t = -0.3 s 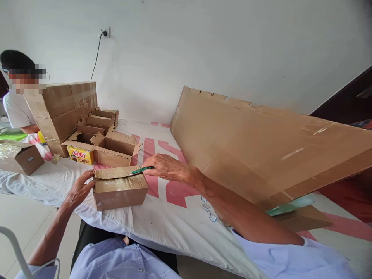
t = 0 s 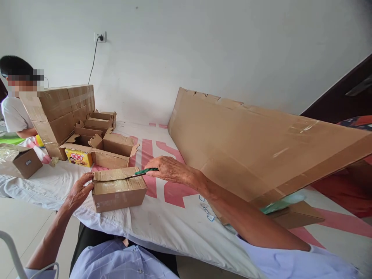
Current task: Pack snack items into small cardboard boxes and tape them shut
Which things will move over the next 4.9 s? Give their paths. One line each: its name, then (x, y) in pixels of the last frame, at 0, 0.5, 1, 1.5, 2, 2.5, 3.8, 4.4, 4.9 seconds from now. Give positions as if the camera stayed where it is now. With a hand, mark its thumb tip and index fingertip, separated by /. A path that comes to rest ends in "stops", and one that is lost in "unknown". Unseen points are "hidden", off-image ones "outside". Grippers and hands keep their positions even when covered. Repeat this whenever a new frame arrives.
green utility knife: (144, 171) (151, 172) (170, 162) (169, 188) (165, 182) stops
right hand: (148, 172)/(146, 177) (156, 172)/(151, 176) (172, 165)/(168, 167) (165, 190)/(163, 185) (130, 195)/(127, 162) (131, 197)/(128, 170) (141, 181)/(136, 168) (152, 180)/(145, 172) (129, 178)/(126, 178)

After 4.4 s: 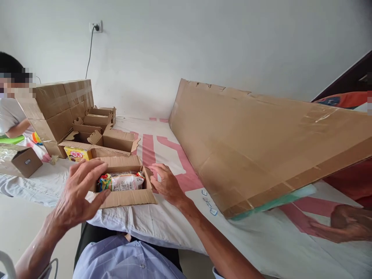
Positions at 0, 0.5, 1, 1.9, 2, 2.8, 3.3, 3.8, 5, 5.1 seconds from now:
red and clear rice cracker bag: (121, 182) (121, 182) (120, 178) (119, 170) (120, 165) (109, 154) (116, 151) (117, 156) stops
right hand: (153, 177)/(146, 169) (130, 175)/(126, 175) (126, 181)/(121, 178) (129, 157)/(128, 163) (129, 150)/(129, 156) unknown

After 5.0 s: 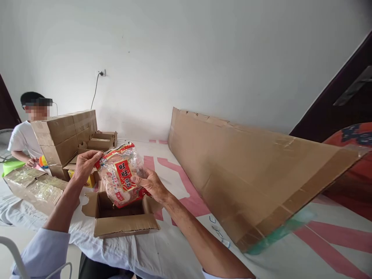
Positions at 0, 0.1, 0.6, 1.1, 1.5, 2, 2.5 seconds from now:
red and clear rice cracker bag: (121, 175) (121, 178) (126, 167) (122, 172) stops
left hand: (106, 154)/(104, 156) (104, 151)/(102, 156) (117, 179)/(117, 170) (115, 188)/(116, 175) (115, 190)/(116, 176) (113, 188)/(114, 175) (113, 189)/(113, 174)
right hand: (130, 179)/(129, 170) (131, 180)/(129, 170) (135, 170)/(130, 161) (130, 184)/(129, 169) (131, 185)/(129, 173) (130, 181)/(125, 166) (129, 178)/(124, 169)

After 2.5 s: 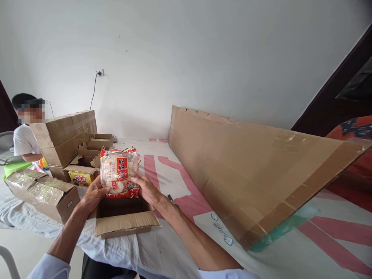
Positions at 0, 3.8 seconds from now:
red and clear rice cracker bag: (120, 172) (185, 173)
right hand: (129, 178)/(124, 169) (184, 181)/(183, 182)

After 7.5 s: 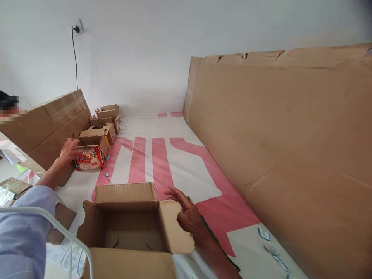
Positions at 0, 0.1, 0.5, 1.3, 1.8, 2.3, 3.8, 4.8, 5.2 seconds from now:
small taped cardboard box: (131, 230) (131, 230) (122, 218) (82, 174) (79, 173) (71, 181) stops
green utility knife: (216, 240) (216, 240) (216, 240) (216, 240) (216, 240) (216, 240) (216, 240) (129, 244) (112, 247)
small taped cardboard box: (58, 219) (58, 219) (58, 219) (58, 219) (58, 219) (58, 219) (100, 254) outside outside
left hand: (83, 152)/(81, 146) (95, 160)/(96, 151) (108, 195)/(114, 189) (79, 165)/(81, 160) (87, 183)/(87, 179) (38, 195)/(34, 188) (71, 237)/(83, 226) (81, 252)/(90, 232) (84, 259)/(92, 233)
right hand: (172, 209)/(165, 189) (173, 211)/(164, 190) (166, 203)/(164, 190) (163, 202)/(162, 191) (162, 204)/(162, 192) (163, 206)/(163, 196) (155, 215)/(150, 206) (124, 255)/(122, 243) (109, 259)/(105, 251)

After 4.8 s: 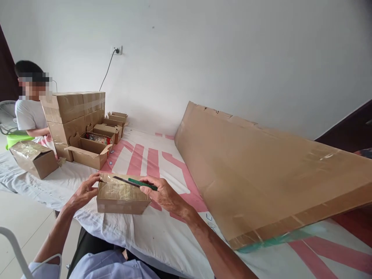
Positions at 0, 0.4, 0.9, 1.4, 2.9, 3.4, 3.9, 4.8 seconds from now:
green utility knife: (142, 184) (131, 186) (129, 184) (134, 182) (178, 211) (178, 211) (178, 211) hidden
small taped cardboard box: (122, 195) (125, 197) (125, 196) (124, 194) (120, 192) (120, 191) (121, 196) (127, 205)
left hand: (104, 189)/(109, 182) (103, 195)/(108, 185) (103, 196)/(109, 184) (100, 194)/(106, 183) (105, 192)/(106, 171) (104, 178)/(103, 173) (101, 191)/(104, 175) (105, 221)/(103, 175)
right hand: (141, 187)/(136, 187) (130, 189)/(124, 188) (129, 186)/(123, 188) (139, 182)/(141, 187) (138, 196)/(141, 180) (140, 184)/(138, 171) (148, 185)/(142, 183) (129, 212)/(118, 201)

